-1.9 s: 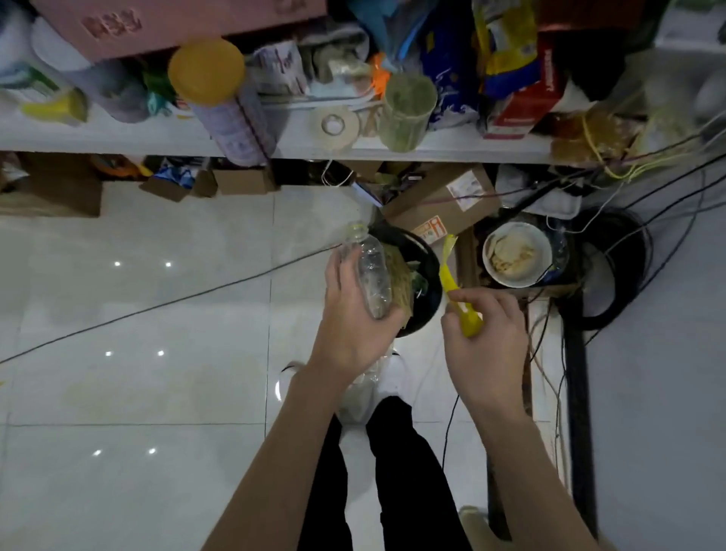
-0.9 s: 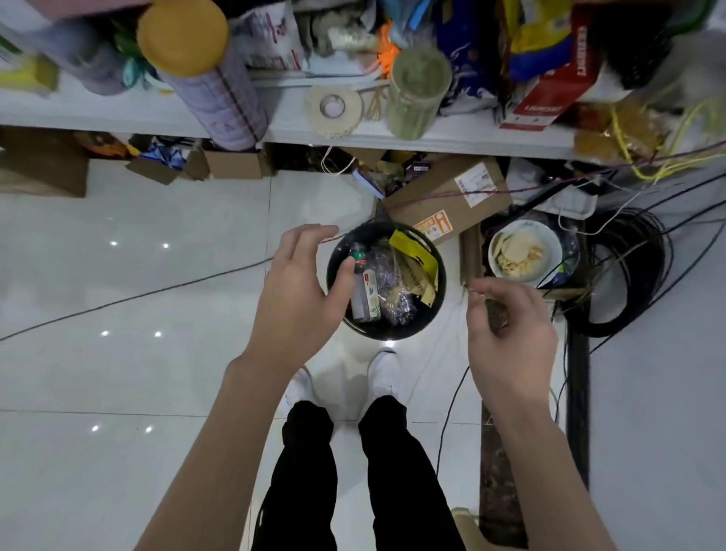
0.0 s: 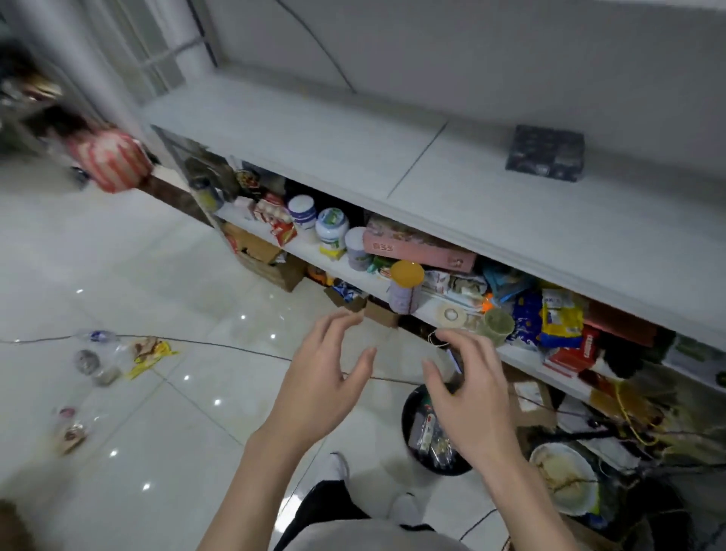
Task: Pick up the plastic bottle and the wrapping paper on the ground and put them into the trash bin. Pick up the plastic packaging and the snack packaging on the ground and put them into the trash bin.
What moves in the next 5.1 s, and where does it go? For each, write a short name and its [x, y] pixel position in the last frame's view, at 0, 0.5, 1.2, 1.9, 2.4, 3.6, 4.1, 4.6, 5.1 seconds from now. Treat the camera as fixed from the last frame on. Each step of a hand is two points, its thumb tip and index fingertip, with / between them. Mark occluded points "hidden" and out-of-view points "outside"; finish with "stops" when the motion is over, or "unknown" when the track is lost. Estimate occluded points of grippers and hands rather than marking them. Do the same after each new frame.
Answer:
clear unlabeled plastic bottle: [75, 409] [75, 409] [75, 409] [75, 409] [75, 409] [75, 409] [57, 414] outside outside
small clear packet with blue print: [107, 376] [107, 376] [107, 376] [107, 376] [107, 376] [107, 376] [101, 380] [7, 342] outside
left hand: [373, 346]/[365, 315] [120, 445]/[110, 423] outside outside outside [74, 401]/[54, 400] [68, 404]/[49, 401] outside outside
right hand: [427, 363]/[435, 336] [247, 389]/[240, 376] [5, 408]/outside outside outside [86, 380]/[82, 370] [96, 385]/[89, 375] outside outside

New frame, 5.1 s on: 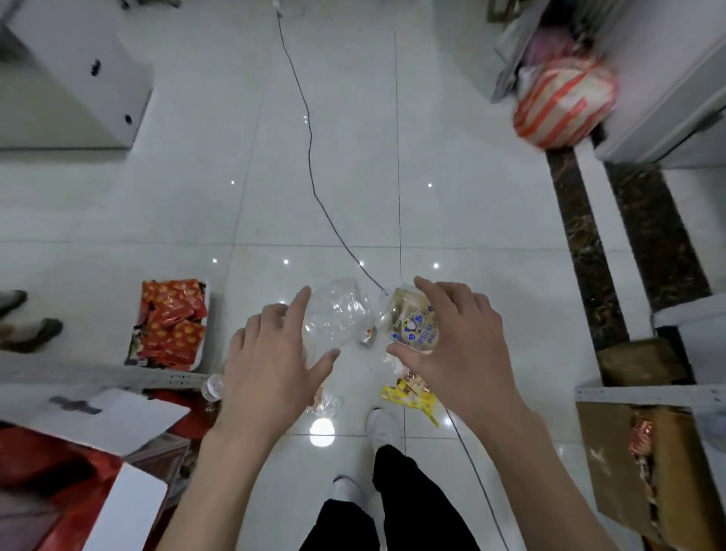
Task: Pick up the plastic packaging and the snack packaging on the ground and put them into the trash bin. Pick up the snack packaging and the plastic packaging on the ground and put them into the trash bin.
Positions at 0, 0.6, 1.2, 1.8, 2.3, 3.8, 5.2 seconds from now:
clear unlabeled plastic bottle: [297, 337] [303, 397] outside hidden hidden outside outside
small clear packet with blue print: [413, 320] [509, 422] outside hidden hidden outside hidden
left hand: [339, 347]/[305, 284] [357, 452]/[311, 345] outside unknown
right hand: [390, 349]/[418, 285] [458, 471]/[536, 379] outside unknown

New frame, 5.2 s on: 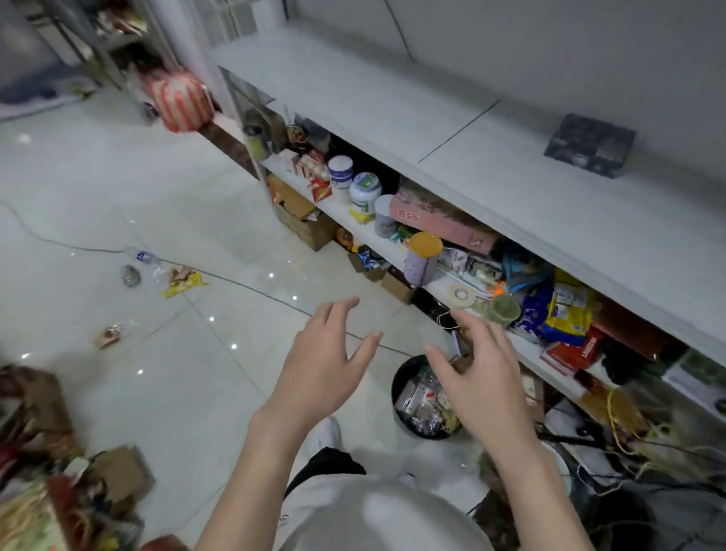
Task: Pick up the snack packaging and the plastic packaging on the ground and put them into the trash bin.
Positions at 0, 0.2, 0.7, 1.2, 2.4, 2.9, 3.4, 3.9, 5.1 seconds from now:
brown and clear snack bag: [177, 274] [177, 274] [177, 274] [177, 274] [177, 274] [177, 274] [177, 274] [173, 279] [168, 286]
left hand: [380, 326]/[358, 290] [300, 330]/[279, 302] [73, 341]/[59, 331] outside outside [68, 290]/[65, 294] [118, 321]/[107, 325] [125, 319]/[118, 321] [115, 325]/[100, 326]
right hand: [429, 346]/[450, 309] [365, 336]/[384, 298] [151, 302]/[169, 269] [68, 262]/[80, 237] [6, 195]/[13, 188] [110, 255]/[112, 249] [157, 280]/[158, 273] [158, 285]/[157, 275] [152, 293]/[152, 284]

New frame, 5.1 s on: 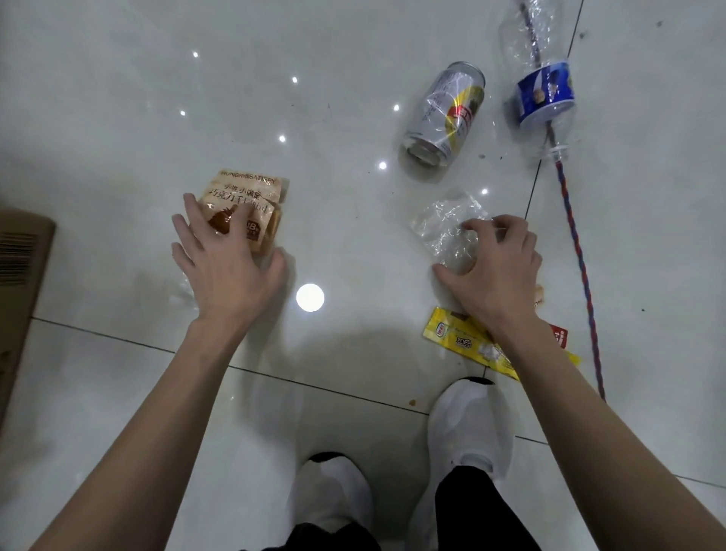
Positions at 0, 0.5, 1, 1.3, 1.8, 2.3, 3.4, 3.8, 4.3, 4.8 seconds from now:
brown and clear snack bag, torn top: [236, 227] [256, 209] outside hidden hidden hidden hidden hidden hidden hidden
brown and clear snack bag: [476, 250] [476, 256] outside hidden hidden hidden hidden hidden hidden hidden
left hand: [276, 254]/[246, 210] [277, 233]/[250, 199] unknown
right hand: [438, 267]/[465, 226] [442, 248]/[471, 210] unknown

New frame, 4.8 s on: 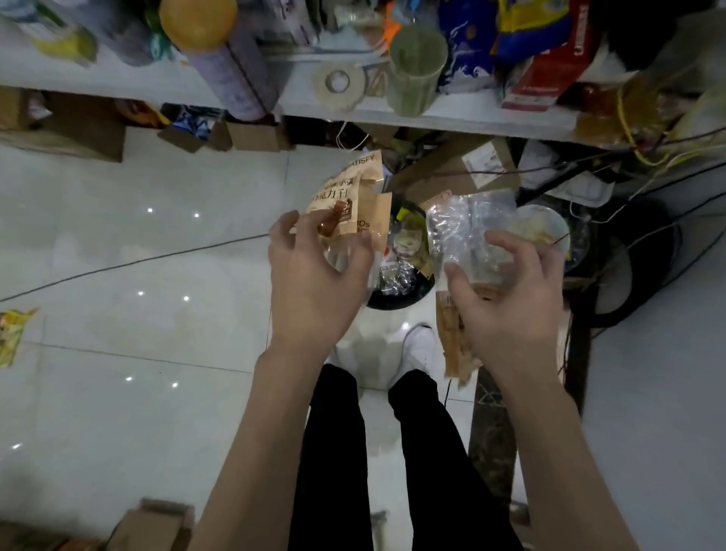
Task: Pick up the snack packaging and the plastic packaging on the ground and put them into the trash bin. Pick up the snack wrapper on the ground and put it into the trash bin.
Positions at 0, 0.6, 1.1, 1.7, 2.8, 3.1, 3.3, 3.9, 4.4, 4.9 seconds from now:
brown and clear snack bag, torn top: [352, 208] [360, 234] [352, 250] [352, 250] hidden hidden hidden hidden hidden hidden
brown and clear snack bag: [471, 282] [408, 257] [401, 265] [401, 265] hidden hidden hidden hidden hidden hidden
left hand: [364, 237]/[333, 214] [372, 244]/[349, 231] [328, 244]/[313, 231] unknown
right hand: [447, 271]/[482, 239] [388, 252]/[413, 234] [391, 246]/[415, 226] unknown

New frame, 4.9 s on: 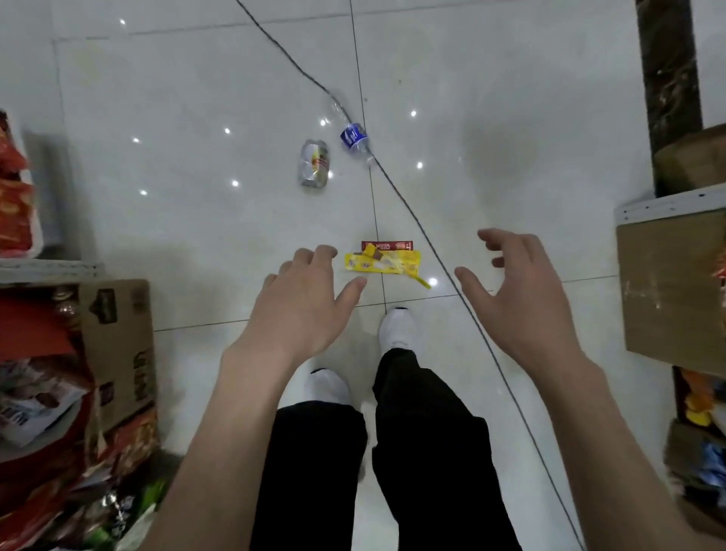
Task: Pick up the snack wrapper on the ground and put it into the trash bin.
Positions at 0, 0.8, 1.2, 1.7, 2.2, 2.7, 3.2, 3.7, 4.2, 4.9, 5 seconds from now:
wide yellow snack wrapper: [380, 265] [380, 265] [370, 265] [373, 267] [372, 258] [317, 47] hidden hidden hidden hidden hidden
narrow torn yellow snack wrapper: [400, 260] [400, 260] [386, 259] [387, 260] [406, 233] outside hidden hidden hidden hidden hidden
left hand: [361, 274]/[333, 248] [370, 271]/[355, 250] [367, 270]/[354, 251] [358, 266]/[359, 256] [352, 261]/[357, 249] [154, 109]/outside unknown
right hand: [461, 268]/[482, 232] [395, 265]/[402, 249] [381, 268]/[390, 252] [387, 265]/[389, 262] [407, 240]/[407, 239] unknown

